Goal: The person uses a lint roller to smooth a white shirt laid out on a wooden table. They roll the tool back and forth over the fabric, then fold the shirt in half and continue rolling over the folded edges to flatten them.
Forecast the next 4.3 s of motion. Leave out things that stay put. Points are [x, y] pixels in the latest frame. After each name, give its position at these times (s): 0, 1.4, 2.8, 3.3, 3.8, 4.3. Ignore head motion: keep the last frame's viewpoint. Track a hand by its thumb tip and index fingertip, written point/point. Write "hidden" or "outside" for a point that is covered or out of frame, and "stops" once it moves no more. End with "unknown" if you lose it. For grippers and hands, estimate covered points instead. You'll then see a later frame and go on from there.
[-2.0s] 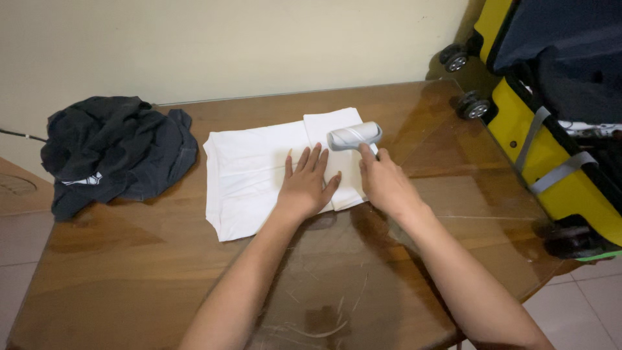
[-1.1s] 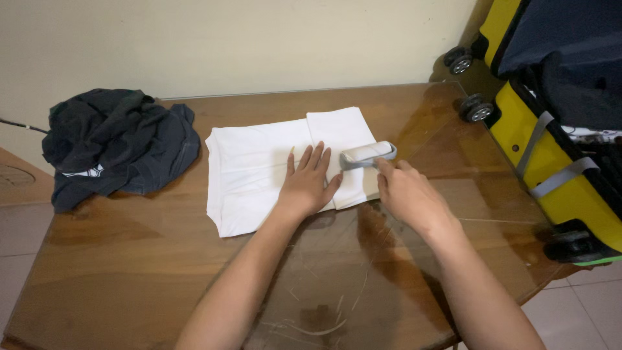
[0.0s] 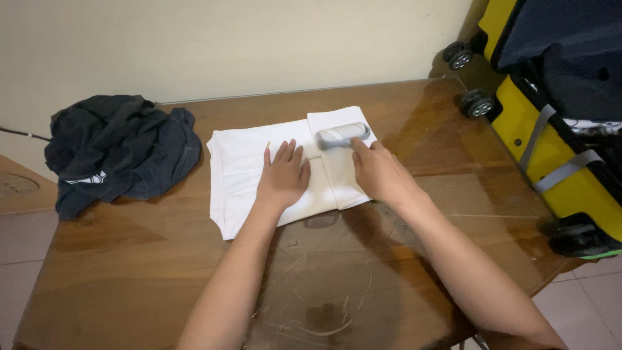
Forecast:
gray lint roller: [345, 138] [349, 153] [363, 127] [383, 148] [375, 130] [384, 146]
folded white shirt: [294, 172] [294, 172] [294, 170] [292, 171] [289, 153] [290, 152]
left hand: [306, 165]/[298, 147] [306, 165]/[299, 147] [354, 202]/[333, 157] [356, 214]/[328, 157] [349, 190]/[323, 138] [345, 178]/[322, 141]
right hand: [356, 153]/[355, 136] [361, 172]/[359, 160] [383, 143]/[383, 127] [397, 163]/[394, 152] [389, 148]/[386, 135] [400, 160]/[399, 151]

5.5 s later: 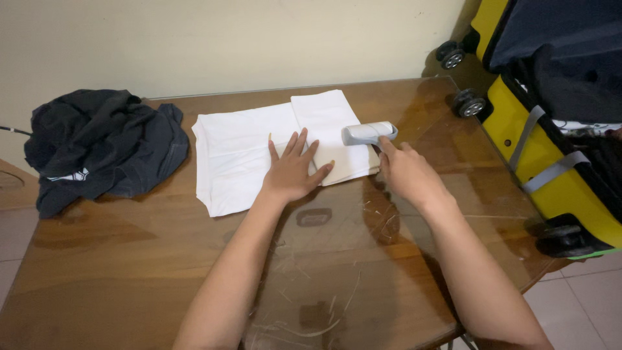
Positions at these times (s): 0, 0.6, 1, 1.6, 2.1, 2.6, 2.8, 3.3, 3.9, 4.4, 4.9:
gray lint roller: [371, 136] [354, 134] [356, 140] [369, 162] [368, 159] [359, 144] [357, 141] [352, 145] [341, 153] [344, 161] [343, 160]
left hand: [332, 168]/[315, 141] [319, 161]/[312, 140] [320, 160]/[313, 141] [320, 160]/[312, 142] [320, 161]/[312, 142] [321, 161]/[313, 142] [320, 161]/[312, 142] [299, 153]/[300, 136] [298, 155]/[297, 142] stops
right hand: [383, 155]/[383, 138] [364, 156]/[363, 135] [369, 161]/[367, 143] [385, 176]/[379, 160] [383, 173]/[379, 159] [370, 164]/[368, 144] [369, 162]/[368, 143] [366, 164]/[364, 146] [354, 169]/[348, 154] [357, 179]/[353, 164] [357, 178]/[353, 166]

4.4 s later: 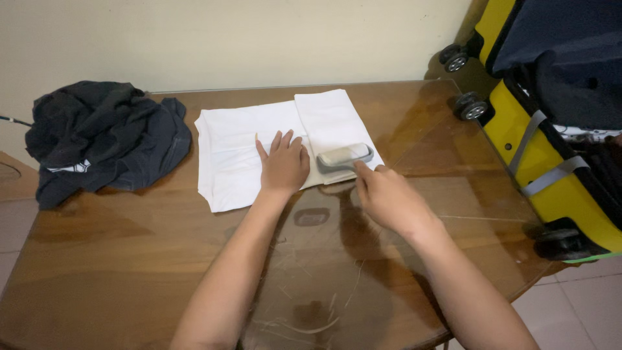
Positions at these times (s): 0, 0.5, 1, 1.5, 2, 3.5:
gray lint roller: [347, 159] [346, 158] [337, 145] [346, 151] [396, 118] [405, 119]
folded white shirt: [283, 149] [283, 149] [283, 149] [283, 149] [283, 148] [311, 188]
left hand: [303, 152]/[299, 139] [304, 152]/[298, 139] [304, 153]/[298, 140] [307, 153]/[301, 137] [349, 184]/[345, 171] [379, 255]/[378, 229]
right hand: [359, 178]/[355, 162] [359, 176]/[355, 165] [348, 170]/[348, 149] [365, 167]/[359, 154] [403, 138]/[408, 122] [386, 169]/[402, 154]

